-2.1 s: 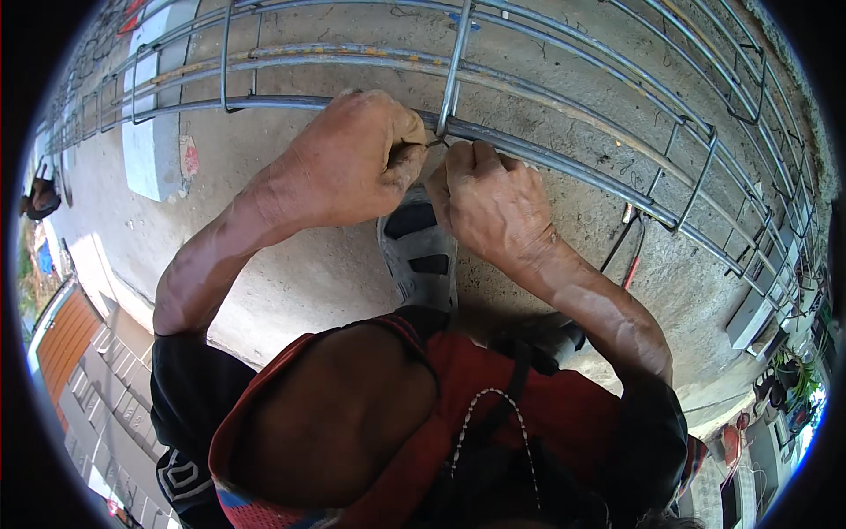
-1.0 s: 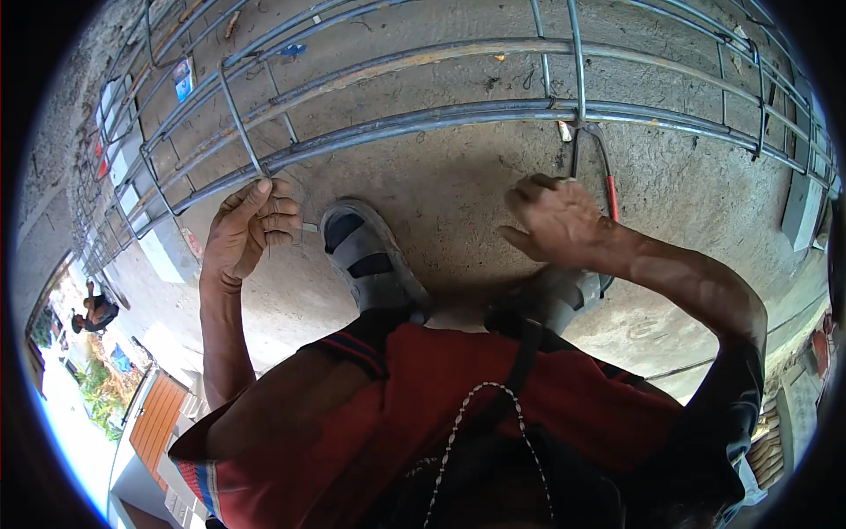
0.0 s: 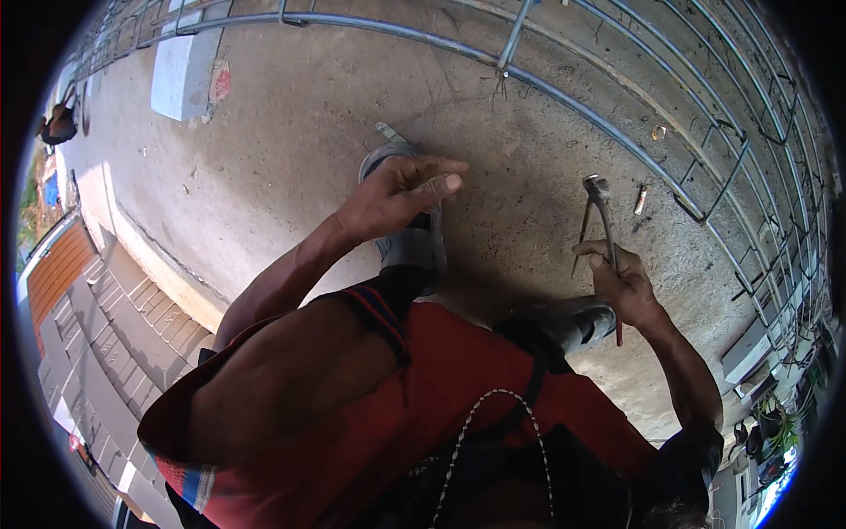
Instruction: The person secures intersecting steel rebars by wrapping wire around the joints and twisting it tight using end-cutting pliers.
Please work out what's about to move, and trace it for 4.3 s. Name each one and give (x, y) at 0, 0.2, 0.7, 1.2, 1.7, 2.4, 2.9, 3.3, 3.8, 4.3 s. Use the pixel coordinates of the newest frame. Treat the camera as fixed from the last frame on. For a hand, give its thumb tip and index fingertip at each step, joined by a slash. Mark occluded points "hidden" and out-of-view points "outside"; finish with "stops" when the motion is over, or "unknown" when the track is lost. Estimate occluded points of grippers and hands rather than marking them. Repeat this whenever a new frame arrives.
end-cutting pliers with one red handle: (599, 238) (541, 214) (530, 166) (532, 173) (532, 183) (527, 182) (533, 179) (576, 184) (544, 177) (556, 185)
thin tie wire: (501, 85) (501, 85) (501, 85) (506, 88) (508, 82) (505, 74) (506, 68) (533, 92) (508, 77) (513, 84)
left hand: (460, 183)/(463, 169) (515, 185)/(532, 164) (511, 127)/(543, 133) (526, 125)/(569, 125) (533, 120)/(562, 141) (534, 112)/(556, 139) (558, 112)/(558, 138) (597, 127)/(593, 147) (567, 126)/(581, 156) (585, 124)/(586, 161)
right hand: (597, 257)/(581, 253) (552, 232)/(519, 246) (549, 164)/(516, 191) (545, 177)/(536, 208) (533, 204)/(510, 236) (530, 211)/(483, 253) (555, 235)/(505, 273) (565, 280)/(602, 248) (538, 243)/(519, 294) (529, 269)/(594, 249)

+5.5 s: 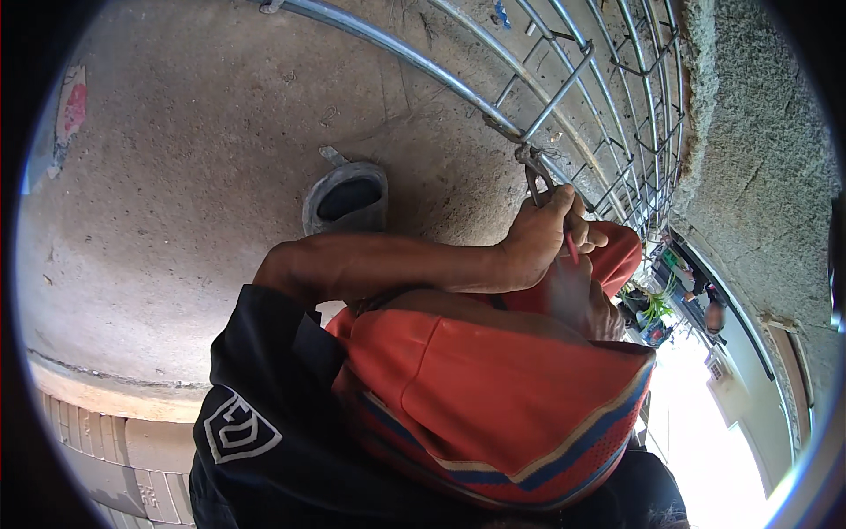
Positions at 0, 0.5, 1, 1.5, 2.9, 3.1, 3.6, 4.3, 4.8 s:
end-cutting pliers with one red handle: (558, 225) (551, 230) (549, 224) (552, 220) (553, 224) (555, 227) (545, 227) (550, 229) (564, 243)
left hand: (569, 183)/(581, 209) (572, 179)/(579, 213) (571, 184)/(566, 211) (563, 168)/(572, 199) (568, 173)/(569, 206) (577, 185)/(571, 218) (571, 180)/(564, 211) (579, 215)/(579, 242) (570, 234)/(568, 253)
right hand: (549, 290)/(585, 261) (600, 253)/(557, 253) (567, 265)/(540, 273) (542, 285)/(578, 245) (545, 294)/(559, 260) (551, 285)/(541, 273) (552, 274)/(565, 258) (572, 274)/(540, 295) (591, 289)/(564, 272)

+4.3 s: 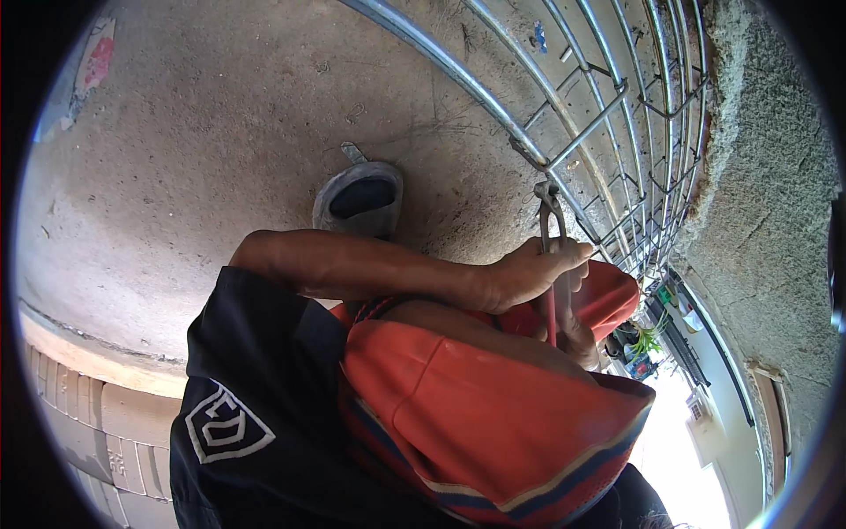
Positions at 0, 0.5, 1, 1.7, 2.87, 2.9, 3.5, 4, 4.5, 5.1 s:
end-cutting pliers with one red handle: (556, 258) (567, 273) (600, 276) (654, 296) (492, 262) (492, 262) (499, 228) (482, 219) (502, 203) (502, 203)
thin tie wire: hidden hidden hidden hidden hidden hidden hidden hidden (475, 228) (510, 257)
left hand: (587, 248)/(583, 274) (576, 265)/(570, 283) (534, 203)/(542, 210) (509, 154)/(503, 162) (510, 119)/(522, 120) (506, 114)/(515, 115) (414, 101)/(400, 91) (411, 152)/(391, 127) (483, 213)/(468, 215) (479, 253)/(499, 244)
right hand: (571, 304)/(538, 321) (588, 321)/(564, 301) (599, 309)/(572, 288) (649, 336)/(628, 310) (512, 301)/(503, 285) (513, 300)/(503, 283) (515, 260)/(512, 246) (499, 251)/(500, 231) (485, 245)/(482, 208) (521, 284)/(517, 274)

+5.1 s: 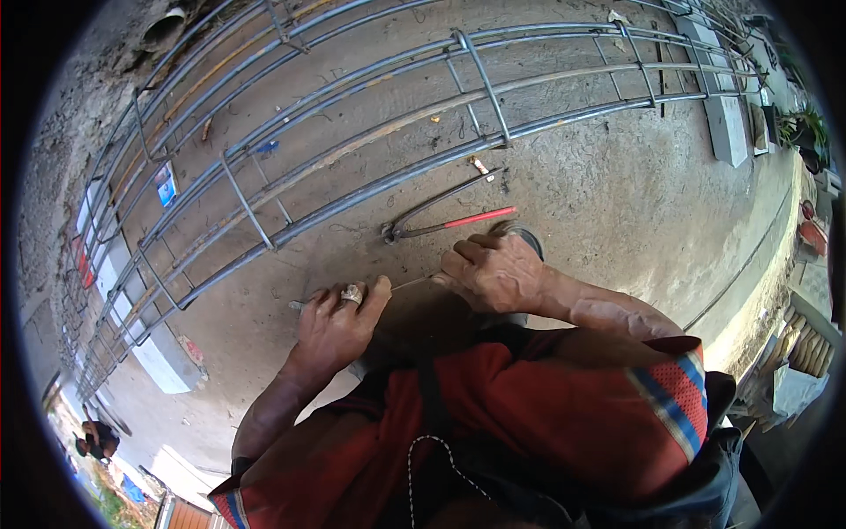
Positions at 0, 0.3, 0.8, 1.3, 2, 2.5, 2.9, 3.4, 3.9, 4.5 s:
thin tie wire: (412, 282) (428, 315) (442, 289) (400, 315) (452, 121) (275, 144) (276, 177) (273, 190) (257, 191) (267, 252)
left hand: (377, 307)/(384, 285) (379, 319)/(392, 305) (398, 310)/(398, 297) (343, 314)/(348, 305) (363, 289)/(359, 275) (257, 231)/(251, 228) (274, 217)/(263, 226) (275, 220)/(264, 214) (253, 207)/(259, 215) (247, 201)/(252, 215)
right hand: (445, 296)/(457, 281) (458, 325)/(491, 331) (487, 287)/(500, 291) (473, 311)/(498, 309) (413, 217)/(391, 225) (292, 101)/(281, 102) (291, 150)/(289, 143) (282, 160)/(275, 159) (260, 172)/(274, 175) (269, 262)/(276, 251)

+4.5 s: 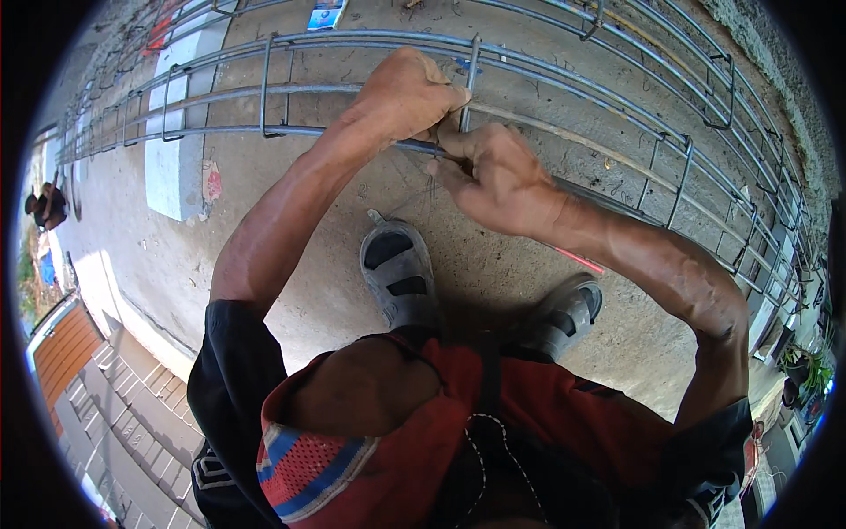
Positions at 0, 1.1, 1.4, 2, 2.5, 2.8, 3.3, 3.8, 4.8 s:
end-cutting pliers with one red handle: (568, 254) (568, 254) (568, 254) (568, 254) (568, 254) (568, 254) (568, 254) (568, 254) (533, 264)
thin tie wire: (439, 156) (460, 114) (465, 109) (460, 104) (486, 98) (467, 109) hidden hidden hidden
left hand: (459, 97)/(445, 111) (447, 117)/(449, 127) (447, 116)/(440, 131) (432, 95)/(437, 107) (532, 73)/(518, 65) (552, 74)/(508, 45) (538, 66)/(506, 47) (574, 71)/(532, 46) (492, 256)/(480, 236)
right hand: (444, 168)/(447, 162) (479, 103)/(471, 83) (505, 98)/(498, 77) (482, 109)/(496, 114) (481, 103)/(458, 124) (467, 128)/(482, 125) (449, 132)/(456, 106) (468, 100)/(482, 90) (535, 278)/(547, 275)

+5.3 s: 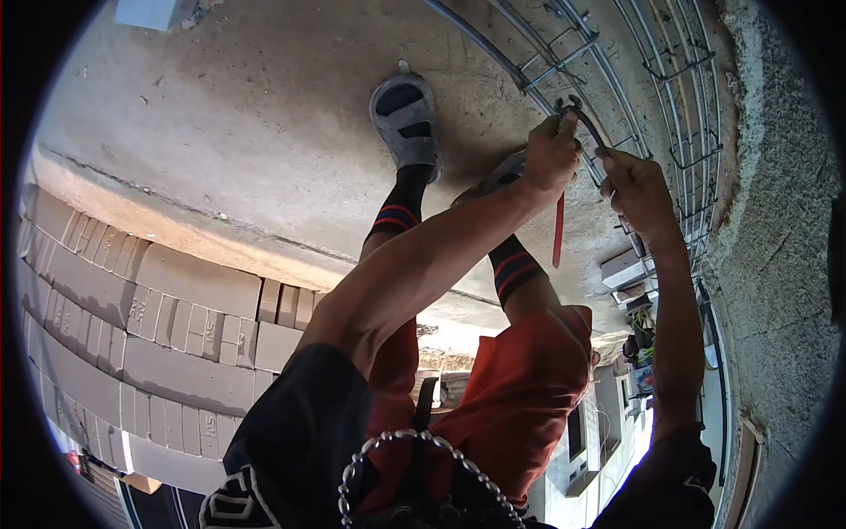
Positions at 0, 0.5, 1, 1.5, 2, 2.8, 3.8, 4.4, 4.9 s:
end-cutting pliers with one red handle: (579, 165) (610, 130) (618, 119) (630, 108) (633, 112) (630, 93) (635, 91) (633, 88) (637, 77)
left hand: (575, 107)/(584, 125) (576, 77)/(593, 82) (595, 63)/(601, 72) (604, 59)/(609, 69) (614, 59)/(636, 77) (608, 50)/(636, 69) (609, 39)/(626, 56) (597, 40)/(623, 42) (603, 40)/(626, 47)
right hand: (609, 150)/(596, 149) (627, 105)/(618, 106) (626, 172)/(648, 108) (643, 137)/(677, 119) (650, 120)/(641, 157) (654, 120)/(675, 146) (669, 133)/(675, 84) (642, 81)/(640, 127) (681, 117)/(688, 86)

